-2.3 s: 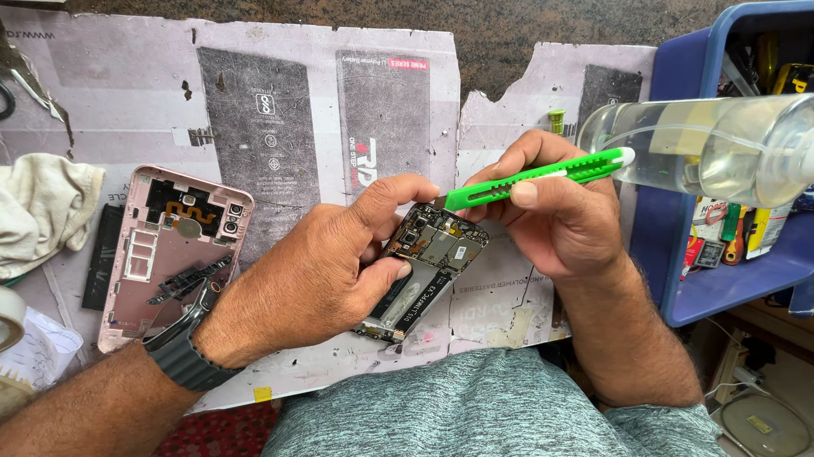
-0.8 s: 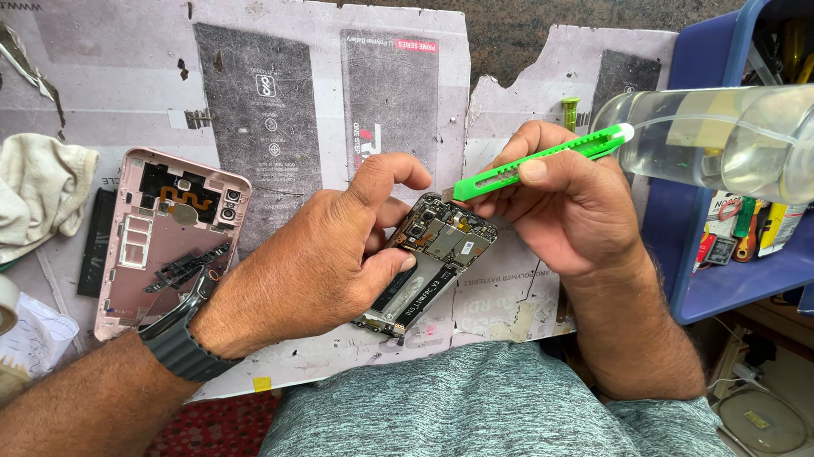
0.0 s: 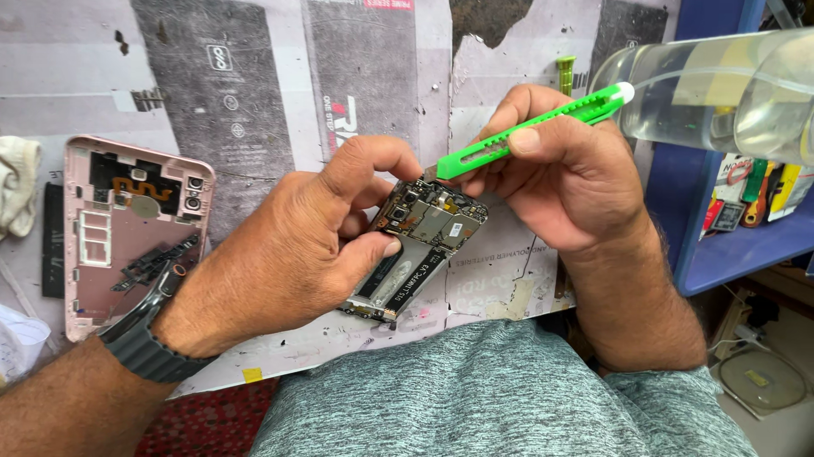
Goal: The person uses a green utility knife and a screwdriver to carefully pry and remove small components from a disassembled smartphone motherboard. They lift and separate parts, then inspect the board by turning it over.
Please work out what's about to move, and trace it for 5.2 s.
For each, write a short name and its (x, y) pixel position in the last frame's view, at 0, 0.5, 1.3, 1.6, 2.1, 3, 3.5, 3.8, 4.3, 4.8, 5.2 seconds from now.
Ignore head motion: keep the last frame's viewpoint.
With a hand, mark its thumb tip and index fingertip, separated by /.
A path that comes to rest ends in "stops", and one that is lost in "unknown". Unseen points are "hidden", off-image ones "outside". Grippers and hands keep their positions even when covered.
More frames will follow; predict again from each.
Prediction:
green utility knife: (534, 131) (534, 133) (534, 131) (574, 136) (540, 151) stops
opened smartphone with motherboard: (410, 251) (412, 250) (408, 247) (397, 250) (400, 253) (388, 254) (381, 255) (382, 256) (387, 255) (393, 250) (408, 248)
left hand: (394, 240)/(409, 163) (392, 244)/(407, 165) (390, 235)/(405, 167) (387, 239)/(406, 169) (388, 234)/(414, 175) (383, 237)/(407, 174) (377, 237)/(391, 170) (378, 235)/(395, 171) (390, 234)/(413, 184) (386, 237)/(411, 184) (386, 237)/(404, 163)
right hand: (529, 135)/(502, 144) (530, 134)/(500, 149) (531, 133)/(504, 143) (555, 141)/(537, 115) (554, 177)/(527, 159) (446, 204)/(446, 173) (453, 208)/(453, 178) (454, 204)/(457, 179) (444, 202)/(442, 165) (453, 199)/(453, 166) (491, 242)/(492, 173)

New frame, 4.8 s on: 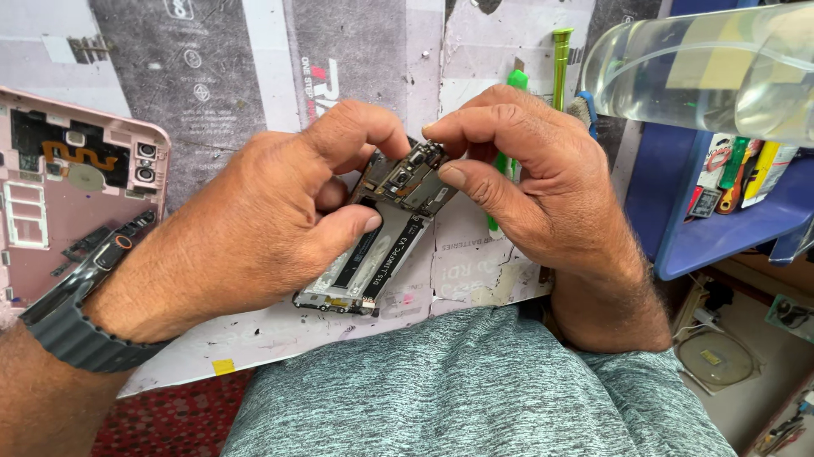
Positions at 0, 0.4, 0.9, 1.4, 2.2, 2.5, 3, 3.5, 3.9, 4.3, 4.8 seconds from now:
opened smartphone with motherboard: (376, 228) (392, 226) (395, 217) (402, 217) (394, 215) (395, 215) (391, 216) (399, 226) (409, 230) (411, 231) (396, 223)
left hand: (369, 215)/(395, 158) (369, 214)/(388, 133) (376, 213)/(376, 123) (385, 214)/(407, 105) (373, 220)/(398, 117) (376, 219)/(401, 119) (378, 218)/(401, 114) (386, 237)/(414, 158) (388, 240)/(421, 169) (387, 239)/(421, 168) (383, 227)/(410, 134)
right hand: (440, 174)/(440, 138) (479, 219)/(481, 145) (458, 215)/(462, 162) (456, 219)/(460, 168) (454, 221)/(458, 175) (453, 220)/(458, 175) (449, 219)/(457, 171) (454, 233)/(477, 190) (454, 242)/(490, 199) (458, 245)/(501, 189) (453, 219)/(468, 171)

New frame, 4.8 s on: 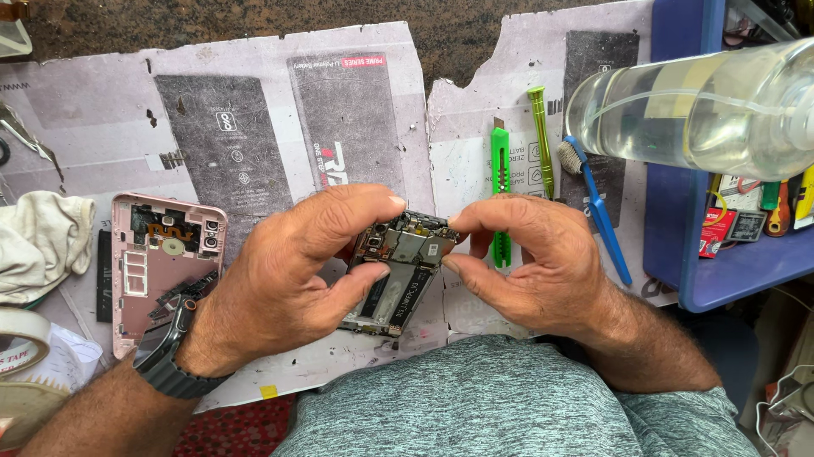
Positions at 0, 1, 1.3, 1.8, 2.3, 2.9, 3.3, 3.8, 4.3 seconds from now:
right hand: (452, 265)/(457, 224) (441, 253)/(447, 219) (440, 251)/(447, 219) (441, 256)/(448, 224) (440, 255)/(449, 225) (441, 257)/(448, 217) stops

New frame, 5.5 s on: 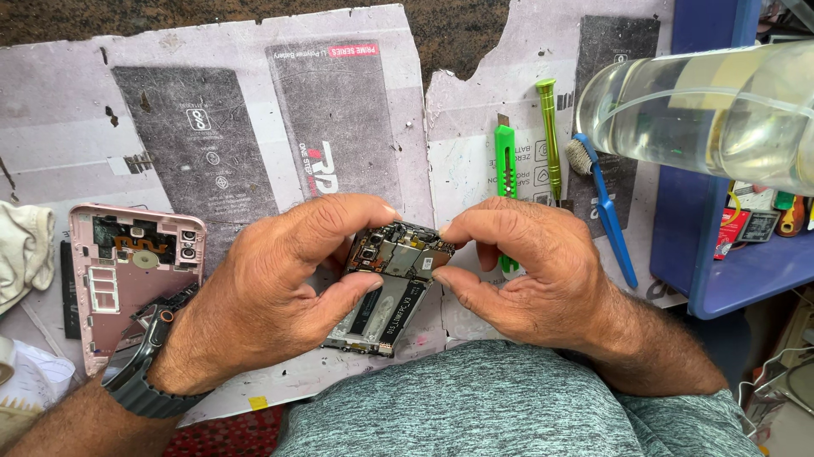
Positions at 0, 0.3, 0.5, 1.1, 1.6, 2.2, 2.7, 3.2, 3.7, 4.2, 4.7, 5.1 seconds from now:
right hand: (441, 277)/(451, 231) (442, 273)/(448, 231) (441, 271)/(448, 233) (440, 269)/(448, 233) (440, 261)/(445, 225) (437, 263)/(445, 230) (438, 265)/(446, 230) (440, 269)/(453, 240) (478, 357)/(511, 350) (417, 261)/(436, 222) (414, 262)/(416, 221) (419, 261)/(417, 224)

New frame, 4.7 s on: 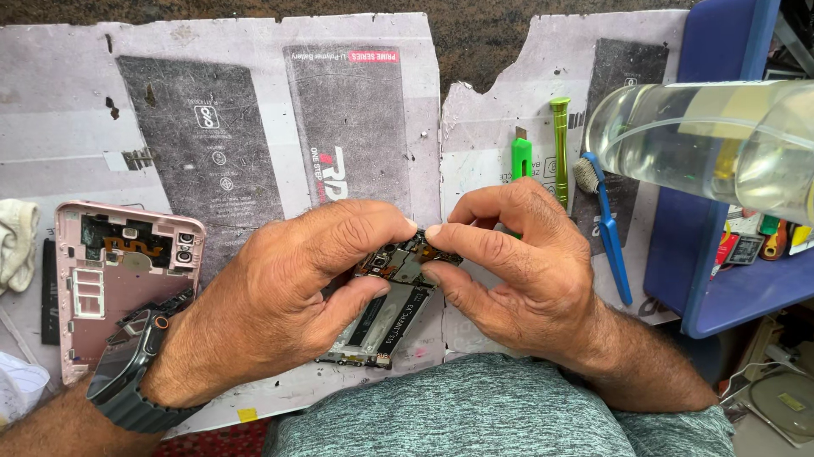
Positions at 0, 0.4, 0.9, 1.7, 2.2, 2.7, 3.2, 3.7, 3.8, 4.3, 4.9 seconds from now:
opened smartphone with motherboard: (389, 294) (385, 294) (384, 299) (381, 300) (404, 329) (447, 369) (467, 353) (470, 348) (467, 343) (445, 313) (436, 307)
left hand: (385, 293)/(410, 235) (390, 293)/(410, 234) (389, 295)/(405, 224) (387, 296)/(401, 217) (388, 318)/(396, 211) (415, 380)/(429, 297) (428, 376)/(472, 340) (417, 387)/(456, 345) (414, 389)/(455, 342) (404, 361)/(447, 283) (395, 341)/(440, 256)
right hand: (425, 272)/(433, 232) (431, 272)/(435, 235) (445, 267)/(454, 235) (443, 257)/(456, 230) (459, 341)/(448, 219) (485, 356)/(466, 285) (477, 347)/(496, 324) (481, 342)/(494, 318) (482, 336)/(492, 304) (476, 302)/(477, 242) (469, 302)/(476, 221)

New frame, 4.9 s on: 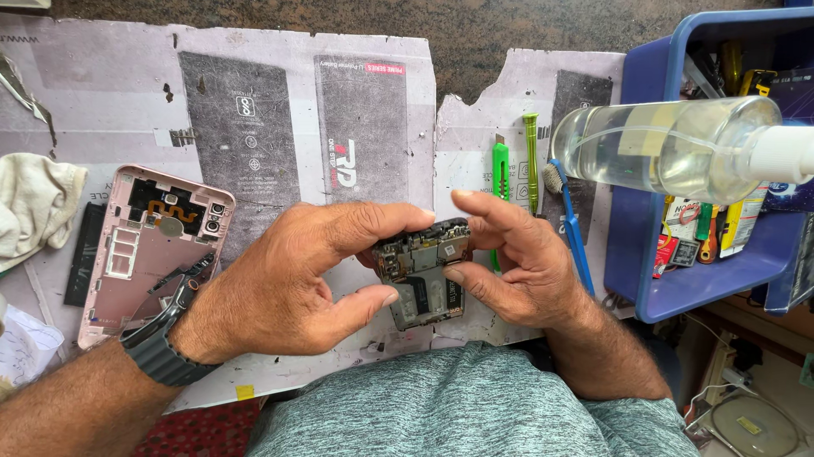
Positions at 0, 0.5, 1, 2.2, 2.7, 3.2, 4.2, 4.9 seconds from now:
opened smartphone with motherboard: (425, 272) (421, 271) (424, 281) (423, 281) (416, 287) (380, 277) (418, 218) (422, 220)
left hand: (389, 299)/(429, 216) (390, 286)/(420, 213) (381, 283)/(411, 205) (378, 285)/(410, 204) (355, 315)/(421, 196) (310, 324)/(405, 173) (376, 235)/(388, 137) (371, 227)/(374, 134)
right hand: (453, 277)/(459, 198) (451, 271)/(459, 208) (453, 262)/(454, 203) (457, 260)/(460, 202) (446, 253)/(438, 202) (417, 226)/(419, 172) (450, 224)/(461, 170) (453, 204)/(449, 166)

